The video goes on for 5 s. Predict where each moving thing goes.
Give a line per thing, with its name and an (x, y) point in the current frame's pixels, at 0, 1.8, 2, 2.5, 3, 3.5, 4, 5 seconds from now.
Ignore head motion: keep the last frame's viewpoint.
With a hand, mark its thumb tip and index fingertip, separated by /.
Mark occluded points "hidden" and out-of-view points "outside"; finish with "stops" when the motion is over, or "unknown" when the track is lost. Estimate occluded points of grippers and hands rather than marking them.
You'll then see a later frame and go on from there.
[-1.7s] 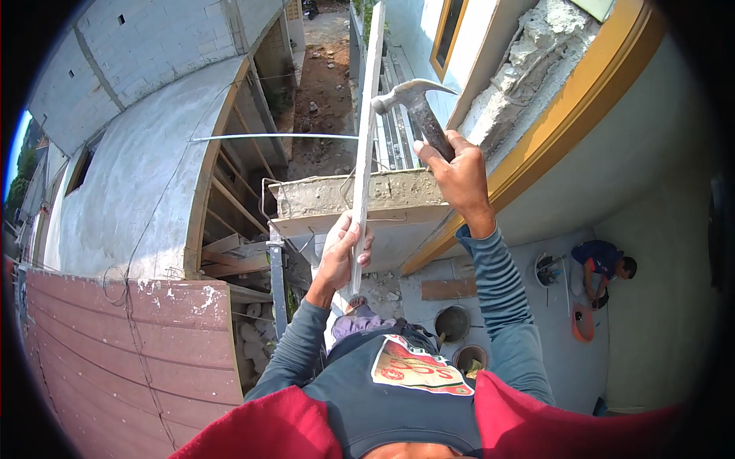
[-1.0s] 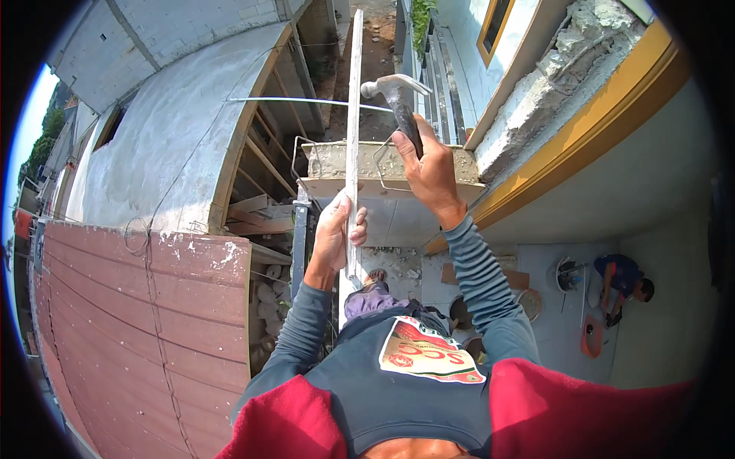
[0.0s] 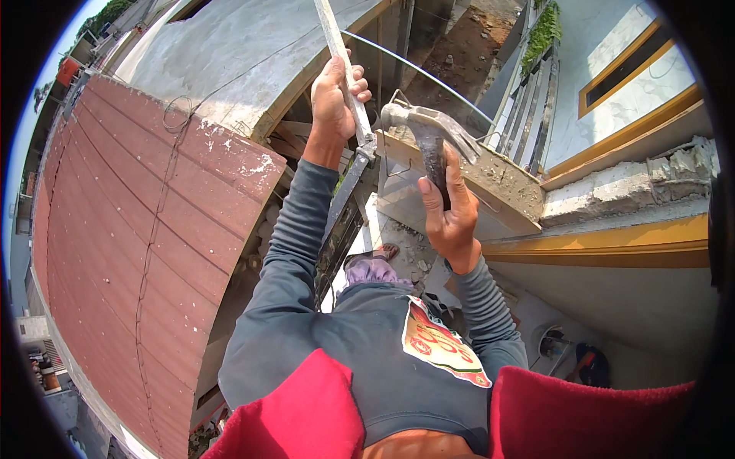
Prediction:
claw hammer: (432, 149) (602, 286) (570, 233) (583, 285) (662, 262) (679, 252) (638, 224) (604, 300)
long whitish wooden strip: (334, 40) (545, 35) (554, 42) (555, 46) (613, 138) (651, 217) (671, 192) (632, 213)
left hand: (335, 55)/(351, 50) (555, 80)/(551, 81) (562, 85)/(556, 85) (563, 88)/(556, 86) (573, 171)/(595, 192) (588, 237)/(597, 241) (666, 207)/(662, 199) (678, 191)/(675, 174)
right hand: (425, 179)/(445, 141) (568, 289)/(596, 277) (550, 255)/(579, 241) (555, 287)/(586, 280) (635, 254)/(632, 262) (656, 235)/(656, 249) (624, 227)/(641, 237) (581, 294)/(579, 303)

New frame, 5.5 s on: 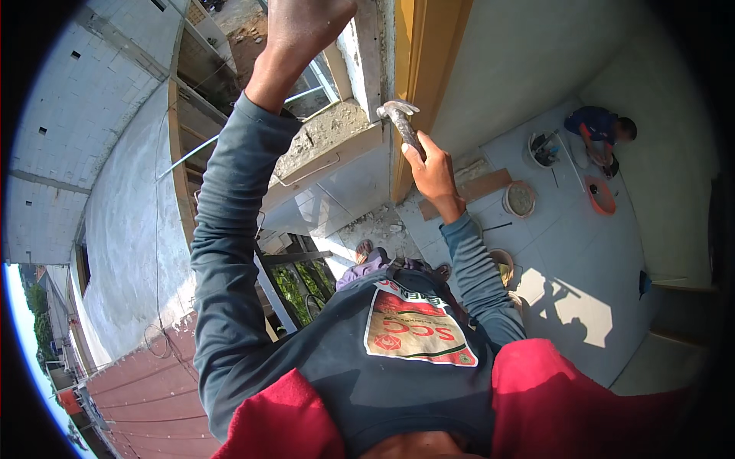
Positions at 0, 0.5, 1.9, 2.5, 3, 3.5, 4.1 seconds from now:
claw hammer: (403, 125) (403, 123) (398, 116) (395, 97) (395, 108) (390, 113) (396, 125)
long whitish wooden strip: (369, 34) (375, 32) outside (343, 3) (342, 8) outside (354, 19)
left hand: outside outside outside outside outside outside (363, 43)/(340, 30)
right hand: (407, 144)/(414, 138) (405, 141)/(414, 128) (401, 139)/(407, 133) (399, 124)/(402, 112) (400, 131)/(405, 119) (392, 135)/(400, 121) (396, 144)/(408, 127)

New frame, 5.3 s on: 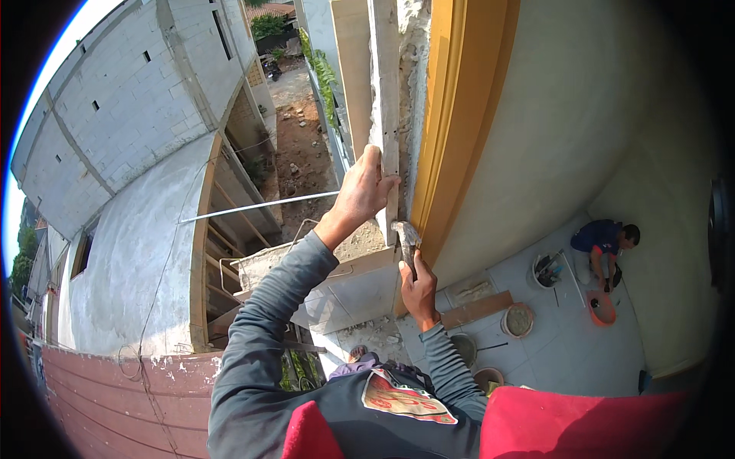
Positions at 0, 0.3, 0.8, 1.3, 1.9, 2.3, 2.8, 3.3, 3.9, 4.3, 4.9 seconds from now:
claw hammer: (407, 244) (412, 246) (417, 244) (417, 252) (404, 250) (409, 258) (399, 259) (402, 262) (404, 249) (396, 243) (393, 240)
long whitish wooden strip: (386, 103) (400, 107) (419, 109) (416, 114) (391, 167) (388, 165) (390, 168) (389, 167) (386, 114) (374, 108) (377, 94)
left hand: (392, 178)/(378, 162) (403, 191)/(339, 136) (394, 178)/(374, 117) (414, 199)/(388, 174) (402, 192)/(380, 170) (398, 191)/(379, 173) (404, 189)/(382, 173) (400, 187)/(380, 172) (398, 193)/(380, 179) (375, 168)/(339, 139) (385, 98)/(368, 67)
right hand: (403, 263)/(416, 247) (408, 264)/(421, 248) (411, 265)/(423, 252) (409, 265)/(422, 248) (400, 268)/(415, 252) (403, 274)/(417, 258) (394, 276)/(405, 266) (392, 276)/(404, 265) (396, 262)/(408, 251) (391, 257)/(403, 245) (390, 255)/(398, 245)

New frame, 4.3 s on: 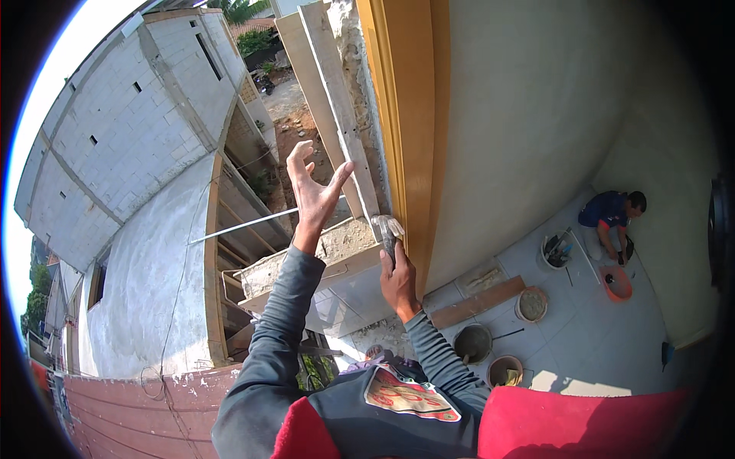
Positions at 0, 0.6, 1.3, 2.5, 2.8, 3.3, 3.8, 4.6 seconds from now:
long whitish wooden strip: (341, 109) (340, 95) (337, 98) (364, 147) (366, 153) (365, 155) (359, 115) (332, 106)
left hand: (352, 165)/(315, 144) (348, 98)/(329, 71) (343, 99)/(324, 74) (360, 153)/(338, 110) (364, 153)/(342, 108) (364, 154)/(344, 114) (372, 169)/(339, 134) (365, 189)/(344, 160)

